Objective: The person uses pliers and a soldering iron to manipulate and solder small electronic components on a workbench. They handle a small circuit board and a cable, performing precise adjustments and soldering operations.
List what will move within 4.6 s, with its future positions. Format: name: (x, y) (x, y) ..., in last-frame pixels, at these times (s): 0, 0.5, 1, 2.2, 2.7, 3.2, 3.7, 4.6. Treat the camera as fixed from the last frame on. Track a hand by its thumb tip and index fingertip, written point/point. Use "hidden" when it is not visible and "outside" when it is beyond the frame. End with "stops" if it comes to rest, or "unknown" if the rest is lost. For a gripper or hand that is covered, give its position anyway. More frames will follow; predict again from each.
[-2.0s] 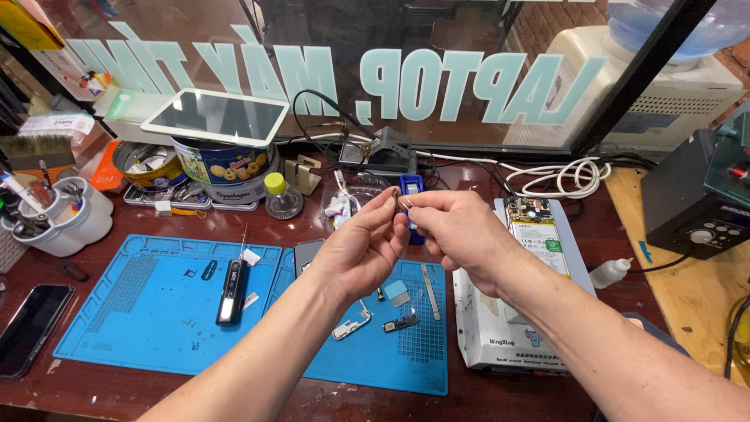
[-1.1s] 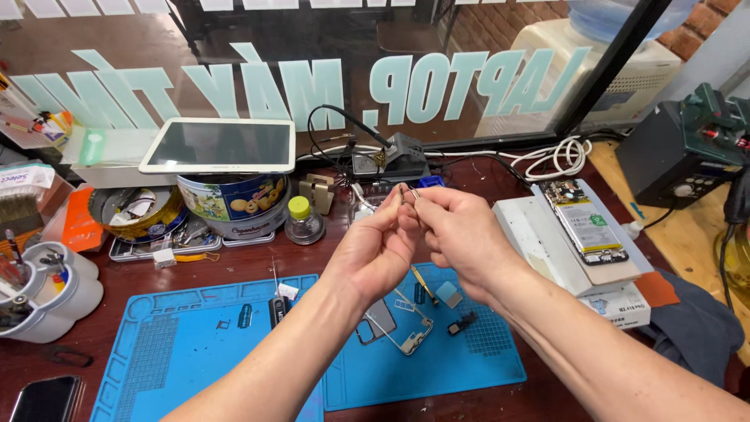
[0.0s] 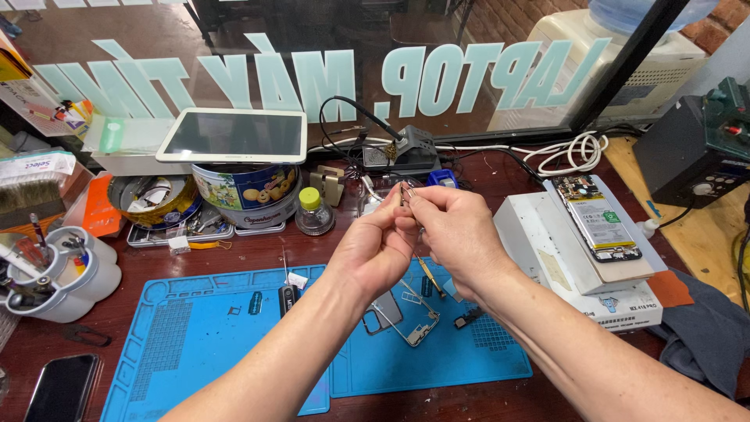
small circuit board: (404, 197) (403, 199) (410, 201) (416, 213) (413, 215) (414, 219) (421, 216) (422, 218)
thin metal pin tool: (409, 191) (409, 195) (417, 198) (418, 209) (415, 201) (420, 210) (426, 205) (428, 204)
left hand: (399, 199)/(403, 182) (395, 198)/(401, 185) (402, 204)/(408, 190) (408, 209)/(414, 201) (405, 201)/(410, 195) (405, 208)/(409, 201) stops
right hand: (409, 195)/(396, 200) (404, 196)/(390, 210) (419, 204)/(404, 210) (423, 215)/(410, 218) (417, 208)/(405, 208) (426, 218)/(414, 219) (431, 211)/(417, 210) (429, 211)/(416, 208)

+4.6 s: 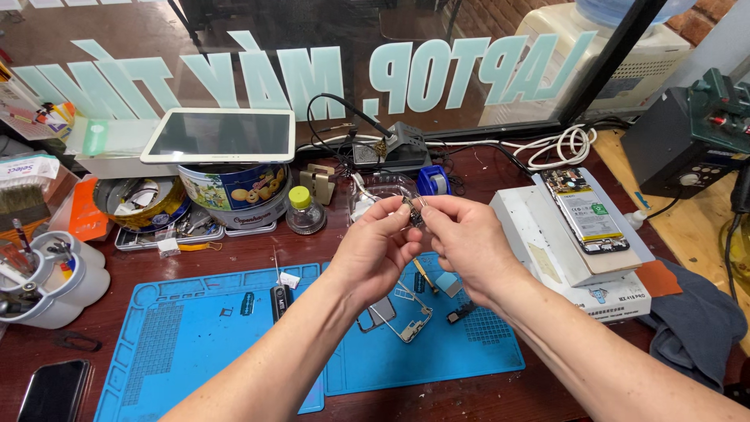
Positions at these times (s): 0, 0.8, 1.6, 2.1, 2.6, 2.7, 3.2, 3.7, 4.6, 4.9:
small circuit board: (415, 216) (411, 230) (414, 227) (414, 227) (414, 224) (416, 223) (421, 220) (423, 218) (414, 232) (392, 277)
thin metal pin tool: (421, 202) (415, 226) (415, 220) (417, 221) (420, 218) (420, 218) (423, 215) (426, 211) (427, 219) (438, 287)
left hand: (402, 208)/(403, 201) (404, 231)/(409, 222) (411, 223)/(409, 215) (411, 224)/(409, 216) (417, 228)/(416, 222) (414, 226)/(414, 221) (417, 221)/(420, 214) (420, 219)/(421, 211) (416, 237)/(416, 226) (396, 268)/(397, 265)
right hand: (422, 209)/(409, 206) (414, 232)/(408, 239) (422, 224)/(411, 227) (420, 221)/(412, 224) (424, 227)/(419, 232) (424, 225)/(420, 227) (429, 215)/(420, 216) (431, 216)/(422, 218) (415, 229)/(416, 238) (439, 299)/(438, 298)

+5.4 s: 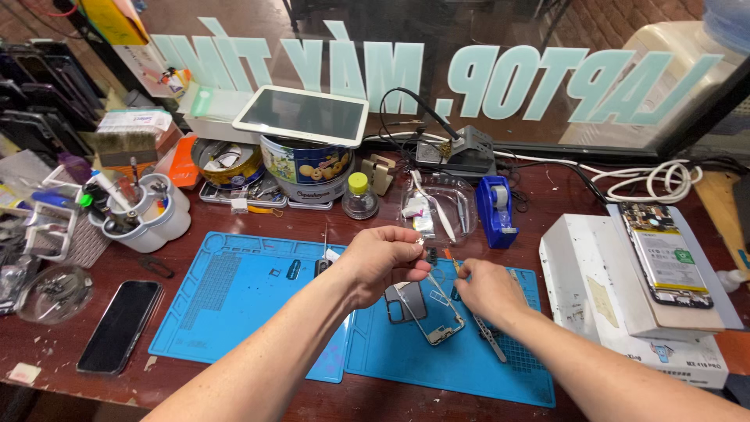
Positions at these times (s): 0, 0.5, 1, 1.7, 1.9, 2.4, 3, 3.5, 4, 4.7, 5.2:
small circuit board: (420, 244) hidden hidden hidden hidden (308, 213) (370, 216) (425, 218) stops
blue-handled cutting pliers: hidden hidden (189, 186) (176, 166) (197, 165) (319, 218) (446, 246) (446, 258) (442, 257) stops
left hand: (421, 245)/(421, 241) (280, 202)/(288, 207) (155, 211)/(162, 212) (163, 221)/(174, 224) (159, 199)/(173, 203) (308, 216)/(312, 217) (430, 229)/(438, 227) (421, 220)/(423, 215) stops
right hand: (460, 283)/(465, 279) (314, 219)/(318, 229) (198, 192)/(203, 190) (179, 158)/(188, 161) (199, 154)/(200, 160) (328, 204)/(324, 210) (420, 272)/(426, 225) (437, 263)/(424, 249) (428, 261)/(419, 252) (428, 262)/(418, 247) (432, 256)/(419, 250)

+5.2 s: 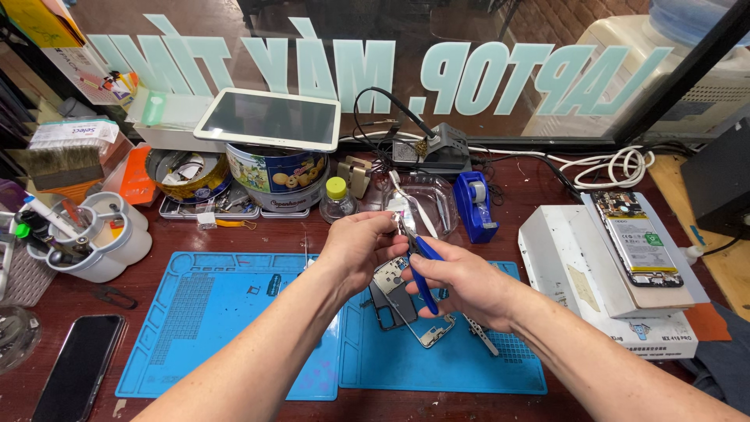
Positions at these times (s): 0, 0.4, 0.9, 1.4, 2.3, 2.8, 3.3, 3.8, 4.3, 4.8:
right hand: (412, 258)/(398, 252) (412, 262)/(399, 249) (410, 264)/(397, 255) (410, 261)/(397, 249) (407, 262)/(395, 255) (409, 260)/(400, 262) (410, 267)/(401, 270) (409, 268)/(400, 265) (411, 261)/(400, 258) (411, 263)/(400, 265)

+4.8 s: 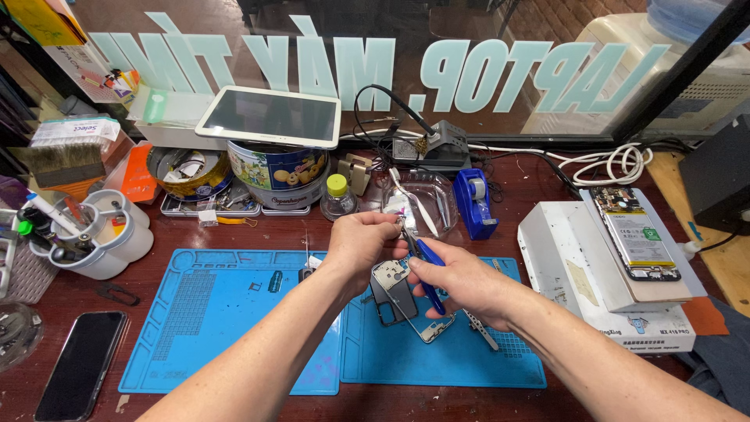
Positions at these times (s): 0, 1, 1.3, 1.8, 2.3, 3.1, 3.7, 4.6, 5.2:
small circuit board: (401, 220) (400, 220) (400, 222) (396, 216) (383, 217) (248, 255) (119, 263) outside hidden
blue-handled cutting pliers: (424, 260) (425, 261) (426, 260) (456, 268) (430, 241) (274, 253) (114, 266) outside outside
left hand: (397, 225)/(400, 222) (396, 227)/(400, 221) (396, 226)/(399, 219) (392, 216)/(401, 205) (377, 217)/(378, 198) (241, 243)/(252, 230) (105, 252)/(118, 241) outside outside
right hand: (410, 260)/(400, 262) (412, 262)/(399, 258) (412, 262)/(402, 256) (458, 274)/(456, 267) (431, 252)/(412, 241) (284, 256)/(295, 259) (139, 242)/(153, 248) outside outside

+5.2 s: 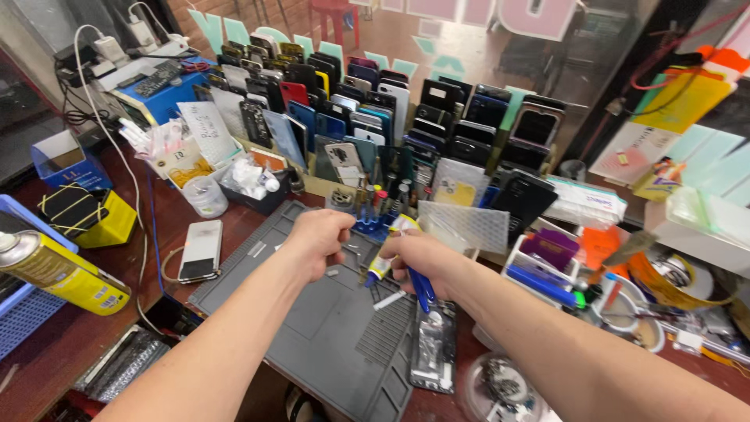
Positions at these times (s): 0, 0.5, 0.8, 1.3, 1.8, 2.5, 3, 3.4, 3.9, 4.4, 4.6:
small circuit board: hidden hidden hidden hidden hidden hidden hidden (200, 119) (209, 127) (214, 134) (214, 134)
blue-handled cutting pliers: (417, 281) (326, 254) (335, 260) (334, 250) (315, 263) stops
black multi-plug charging cable: hidden hidden (164, 241) (197, 257) (193, 267) (250, 198) (273, 121) (227, 137) (212, 126) (220, 129) (226, 132)
left hand: (351, 223)/(346, 228) (189, 253)/(159, 247) (188, 265)/(163, 257) (195, 210)/(192, 216) (203, 248)/(209, 260) (155, 179)/(165, 185) (194, 146)/(192, 168) (188, 105)/(204, 105) (200, 117)/(217, 112) (207, 125)/(225, 122) (206, 124)/(225, 122)
right hand: (384, 251)/(387, 247) (321, 271)/(330, 254) (317, 274)/(327, 255) (297, 263)/(310, 239) (183, 276)/(183, 270) (254, 190)/(237, 190) (320, 79)/(307, 62) (221, 110)/(217, 114) (207, 114)/(205, 130) (210, 121)/(214, 138) (213, 125)/(219, 139)

